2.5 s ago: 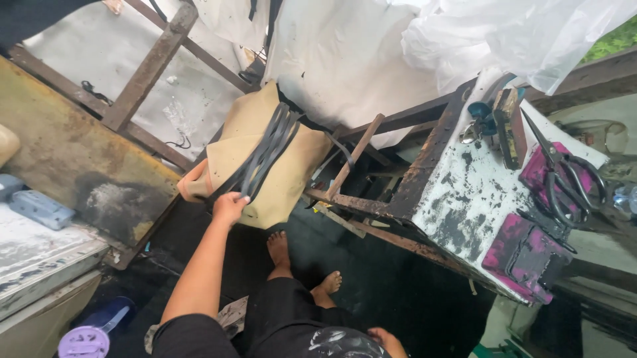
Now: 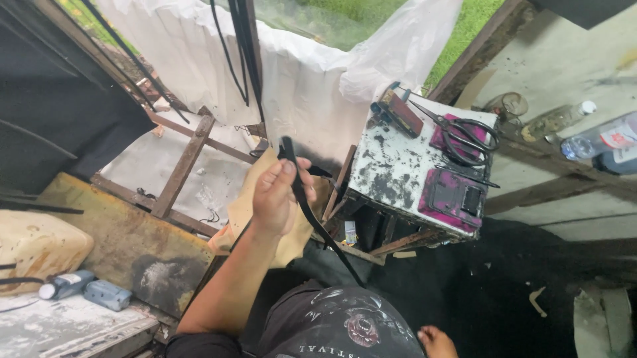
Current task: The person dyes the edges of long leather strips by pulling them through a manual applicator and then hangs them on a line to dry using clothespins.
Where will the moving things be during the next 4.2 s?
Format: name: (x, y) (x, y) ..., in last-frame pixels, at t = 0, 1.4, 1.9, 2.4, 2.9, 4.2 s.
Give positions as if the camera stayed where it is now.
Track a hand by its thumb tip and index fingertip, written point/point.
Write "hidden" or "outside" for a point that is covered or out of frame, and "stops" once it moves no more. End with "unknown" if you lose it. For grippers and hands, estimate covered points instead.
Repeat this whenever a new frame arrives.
long black leather strip: (314, 221) (472, 274) (458, 224) (468, 173) (476, 164) (451, 150)
left hand: (292, 164)/(308, 165) (449, 274)/(451, 266) (419, 222)/(425, 216) (461, 170)/(468, 171) (465, 156)/(474, 156) (442, 130)/(438, 131)
right hand: (417, 324)/(419, 333) (504, 277)/(489, 268) (528, 242)/(527, 237) (499, 202)/(498, 196) (496, 193)/(499, 190) (484, 195)/(483, 188)

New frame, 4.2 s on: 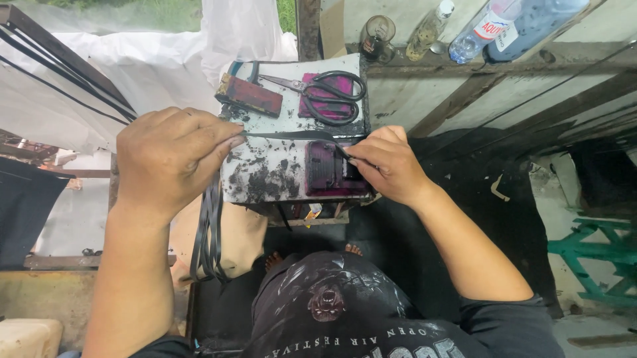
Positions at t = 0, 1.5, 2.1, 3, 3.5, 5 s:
long black leather strip: (284, 135) (332, 156) (365, 157) (260, 162) (311, 157) (378, 161)
left hand: (242, 130)/(237, 133) (290, 154)/(292, 153) (333, 156)/(336, 155) (367, 167)/(369, 163) (284, 161)/(287, 155) (356, 163)/(357, 160)
right hand: (355, 157)/(348, 153) (411, 157)/(407, 158) (453, 160)/(448, 160) (397, 167)/(390, 166) (378, 160)/(368, 158) (443, 162)/(433, 162)

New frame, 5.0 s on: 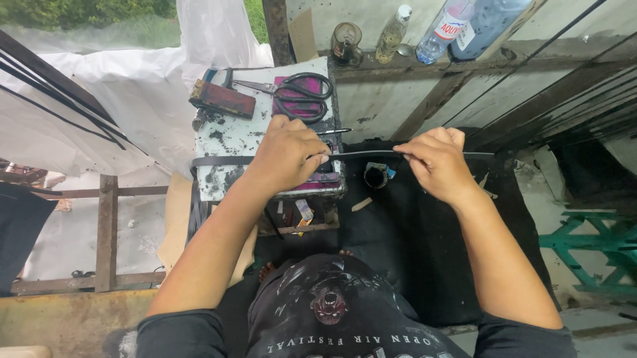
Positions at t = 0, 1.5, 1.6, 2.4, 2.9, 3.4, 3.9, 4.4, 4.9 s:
long black leather strip: (346, 154) (291, 160) (297, 160) (348, 156) (361, 156) (317, 157) (293, 159) (322, 158) (354, 156)
left hand: (324, 157)/(325, 154) (252, 163)/(252, 160) (259, 163)/(259, 160) (316, 158)/(316, 156) (338, 155)/(338, 153) (272, 161)/(278, 156) (246, 163)/(246, 161) (279, 160)/(279, 158) (314, 160)/(313, 156)
right hand: (408, 152)/(398, 152) (356, 158)/(344, 158) (362, 158)/(351, 158) (418, 155)/(406, 155) (418, 151)/(404, 151) (379, 151)/(368, 152) (355, 158)/(342, 155) (384, 155)/(373, 154) (418, 154)/(406, 154)

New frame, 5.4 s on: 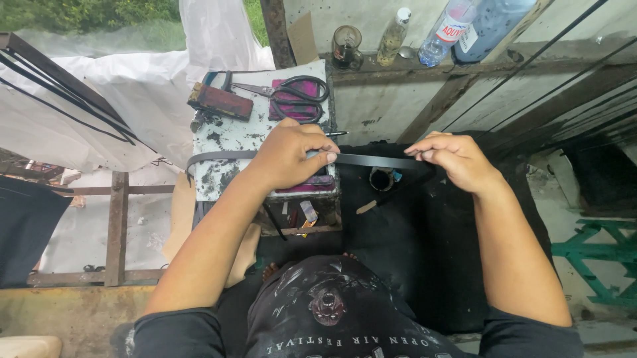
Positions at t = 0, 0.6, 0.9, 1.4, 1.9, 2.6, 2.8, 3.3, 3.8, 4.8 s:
long black leather strip: (363, 160) (310, 159) (280, 158) (293, 161) (332, 159) (366, 162) (369, 163) (360, 159) (298, 155) (331, 158)
left hand: (334, 156)/(334, 156) (255, 161)/(258, 157) (228, 161)/(229, 157) (243, 164)/(243, 160) (283, 162)/(284, 162) (318, 159)/(318, 158) (329, 156)/(330, 154) (329, 157)/(334, 154) (245, 160)/(246, 156) (281, 160)/(282, 160)
right hand: (425, 155)/(410, 153) (376, 157)/(364, 157) (344, 156)/(332, 157) (356, 159)/(344, 159) (396, 158)/(383, 158) (427, 161)/(417, 161) (427, 159)/(415, 160) (393, 156)/(384, 155) (357, 152)/(347, 152) (388, 154)/(377, 154)

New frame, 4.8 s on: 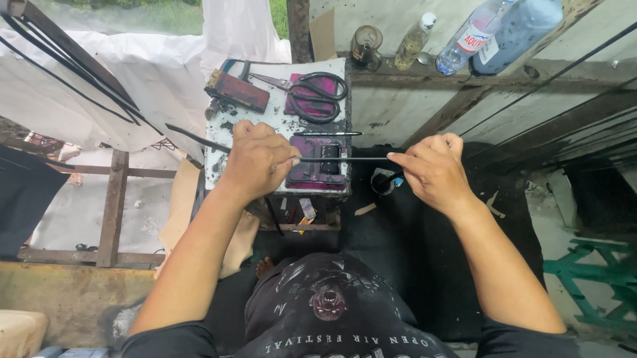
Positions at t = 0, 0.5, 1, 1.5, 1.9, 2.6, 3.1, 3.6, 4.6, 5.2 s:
long black leather strip: (346, 159) (375, 161) (393, 162) (357, 155) (313, 154) (338, 157) (373, 158) (394, 166) (344, 152) (306, 154)
left hand: (296, 157)/(297, 157) (327, 160)/(327, 158) (343, 149)/(344, 148) (308, 151)/(314, 144) (257, 153)/(257, 148) (282, 156)/(283, 154) (317, 155)/(315, 157) (335, 157)/(336, 155) (268, 152)/(272, 148) (239, 153)/(238, 148)
right hand: (404, 160)/(393, 159) (433, 163)/(422, 164) (436, 160)/(422, 159) (397, 160)/(384, 155) (371, 159)/(356, 157) (389, 162)/(377, 158) (423, 163)/(411, 161) (440, 168)/(429, 165) (403, 157)/(391, 154) (362, 159)/(349, 157)

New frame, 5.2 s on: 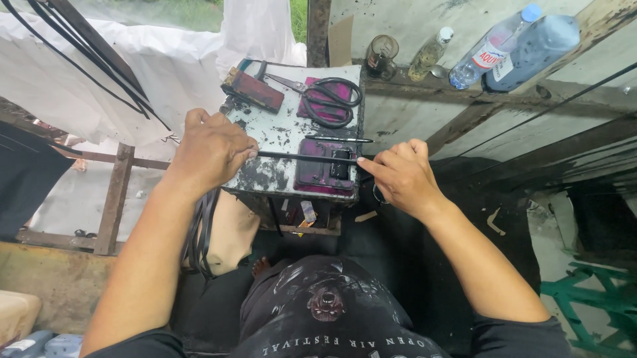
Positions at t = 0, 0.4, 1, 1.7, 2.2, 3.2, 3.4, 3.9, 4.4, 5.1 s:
long black leather strip: (318, 158) (325, 161) (377, 168) (401, 172) (427, 177) (481, 169) (487, 168) (506, 162) (540, 144) (522, 144)
left hand: (253, 152)/(252, 148) (263, 156)/(261, 153) (311, 159)/(307, 159) (325, 161)/(326, 162) (352, 166)/(351, 166) (384, 175)/(382, 175) (377, 177)/(377, 177) (358, 169)/(360, 171) (383, 167)/(383, 161) (366, 154)/(371, 149)
right hand: (374, 167)/(362, 165) (382, 169)/(370, 167) (427, 177)/(414, 173) (452, 183)/(440, 181) (479, 189)/(469, 187) (535, 189)/(521, 179) (541, 184)/(529, 175) (566, 178)/(551, 168) (620, 178)/(594, 164) (598, 176)/(565, 165)

